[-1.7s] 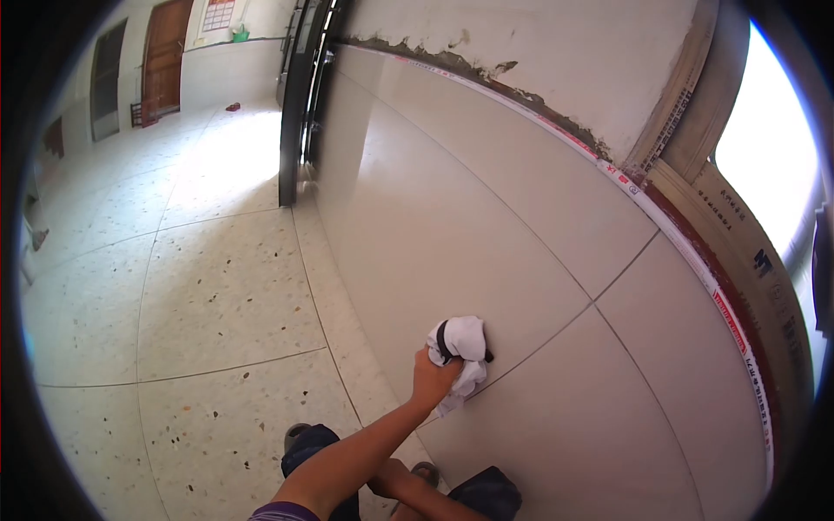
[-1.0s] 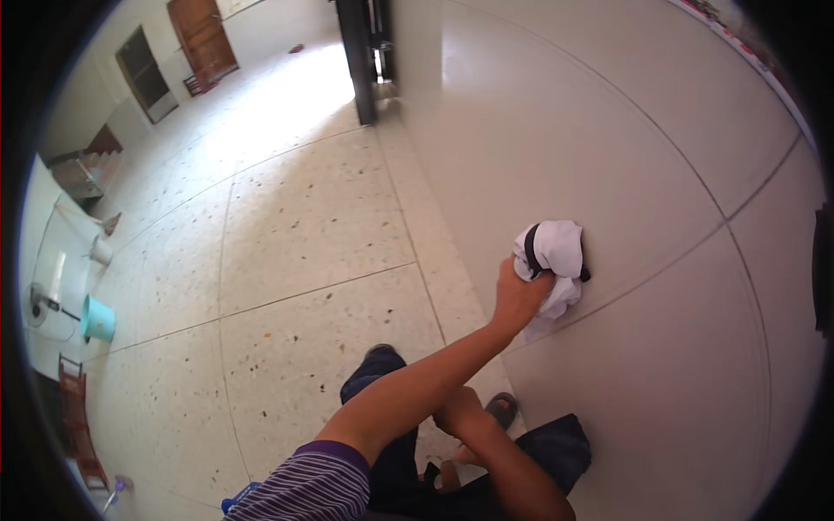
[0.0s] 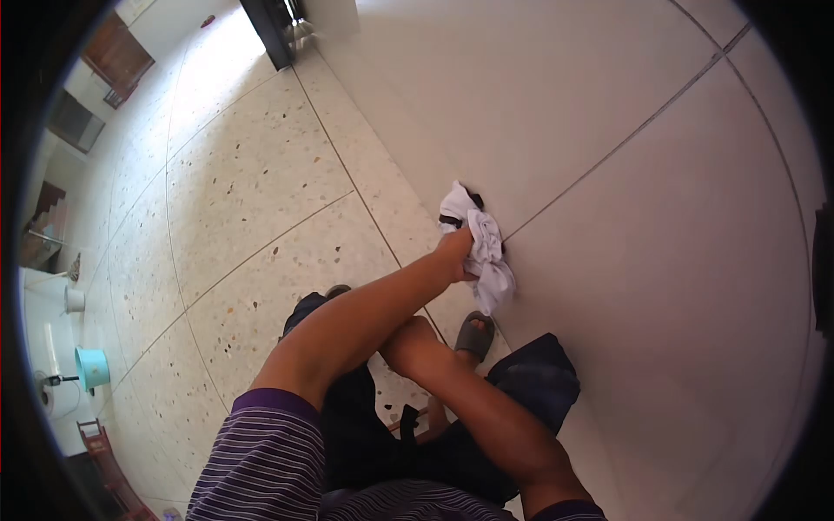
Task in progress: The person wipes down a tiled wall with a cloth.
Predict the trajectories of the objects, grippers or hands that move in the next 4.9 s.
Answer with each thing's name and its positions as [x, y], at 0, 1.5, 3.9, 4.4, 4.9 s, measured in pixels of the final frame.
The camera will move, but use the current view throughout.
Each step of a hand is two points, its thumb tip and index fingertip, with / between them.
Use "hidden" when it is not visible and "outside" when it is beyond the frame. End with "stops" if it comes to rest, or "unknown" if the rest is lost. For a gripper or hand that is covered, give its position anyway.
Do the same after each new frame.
white cloth with black stripe: [478, 241] [468, 194] hidden hidden [480, 139]
left hand: [475, 209]/[482, 221] [465, 182]/[464, 191] unknown
right hand: [385, 358]/[384, 340] [395, 342]/[389, 334] unknown

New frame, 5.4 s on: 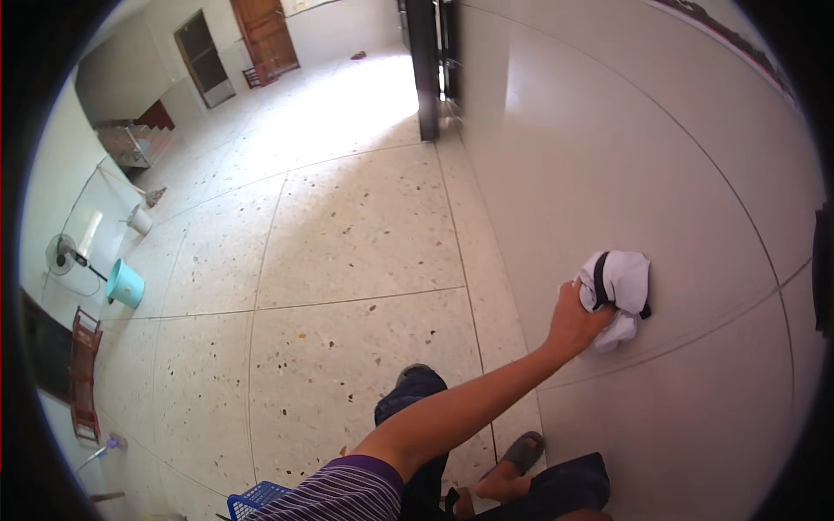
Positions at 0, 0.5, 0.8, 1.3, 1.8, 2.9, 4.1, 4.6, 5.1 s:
white cloth with black stripe: [616, 292] [627, 292] [622, 289] [627, 296] [643, 299] [623, 284] hidden hidden hidden
left hand: [611, 308]/[597, 280] [622, 321]/[616, 255] [619, 316]/[605, 255] [624, 324]/[623, 261] [642, 331]/[657, 275] [621, 305]/[606, 251] unknown
right hand: [623, 520]/outside outside unknown

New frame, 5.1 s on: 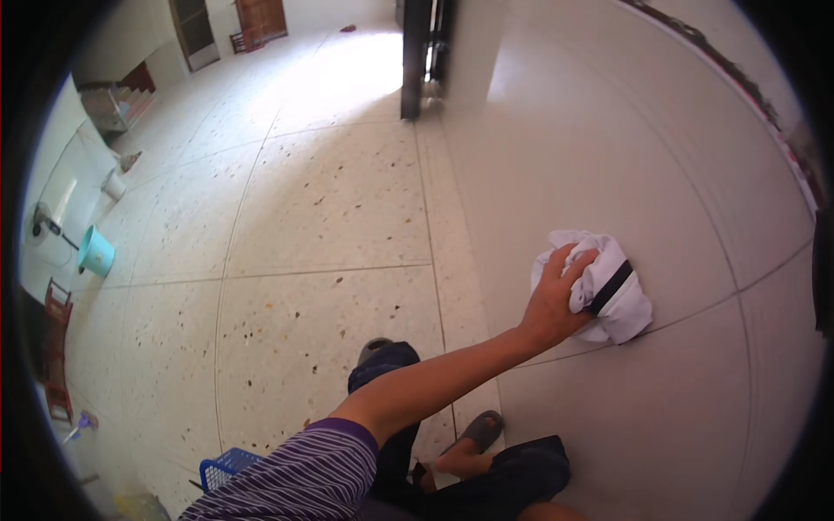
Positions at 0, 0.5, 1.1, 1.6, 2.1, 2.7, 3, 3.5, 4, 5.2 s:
white cloth with black stripe: hidden [620, 189] [689, 136] [701, 115] [547, 253] [553, 253] [553, 282] [550, 278] [588, 294] [585, 341]

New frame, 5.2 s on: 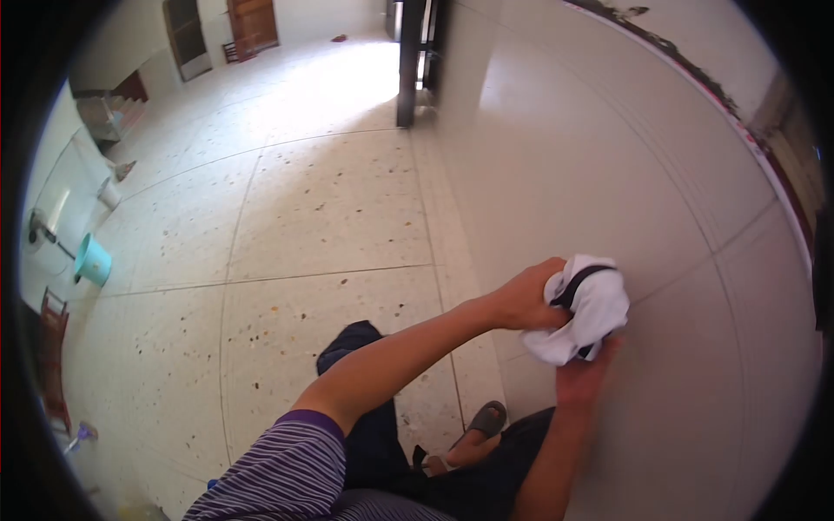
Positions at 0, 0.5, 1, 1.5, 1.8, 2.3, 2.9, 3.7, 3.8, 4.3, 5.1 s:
white cloth with black stripe: [581, 307] [712, 225] [604, 109] [547, 156] [569, 38] [565, 49] [535, 65] [493, 163] [501, 124] [524, 39] [517, 93]
left hand: [567, 320]/[581, 275] [470, 318]/[481, 279] [444, 330]/[445, 315] [451, 316]/[451, 305] [455, 311]/[454, 300] unknown
right hand: [609, 335]/[595, 306] [681, 266]/[718, 220] [618, 137]/[603, 110] [565, 160]/[551, 149] [586, 62]/[565, 38] [582, 81]/[560, 48] [551, 81]/[534, 64] [498, 167]/[499, 165] [508, 129]/[506, 126] [536, 50]/[525, 39] [527, 96]/[521, 91]

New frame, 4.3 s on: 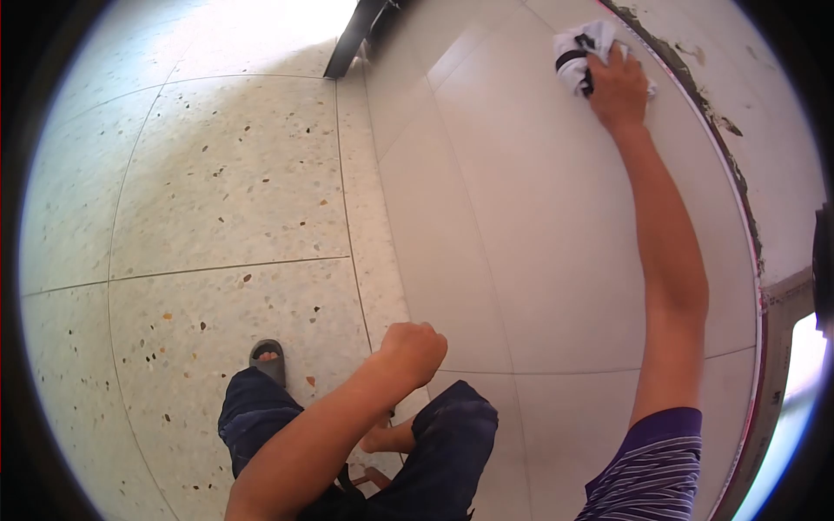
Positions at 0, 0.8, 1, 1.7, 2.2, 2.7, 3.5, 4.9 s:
white cloth with black stripe: [590, 59] [546, 110] [551, 55] [434, 296] [422, 223] [399, 231] [407, 299] [621, 478]
left hand: [422, 360]/[423, 355] [415, 355]/[417, 349] [420, 350]/[421, 346] [411, 354]/[412, 351] [403, 351]/[406, 345] [379, 377]/[372, 343] [386, 365]/[388, 352] [393, 401]/[397, 374]
right hand: [597, 77]/[592, 60] [557, 119]/[551, 109] [560, 72]/[552, 58] [438, 299]/[440, 296] [426, 231]/[426, 228] [402, 237]/[398, 232] [413, 302]/[411, 298] [613, 493]/[620, 488]

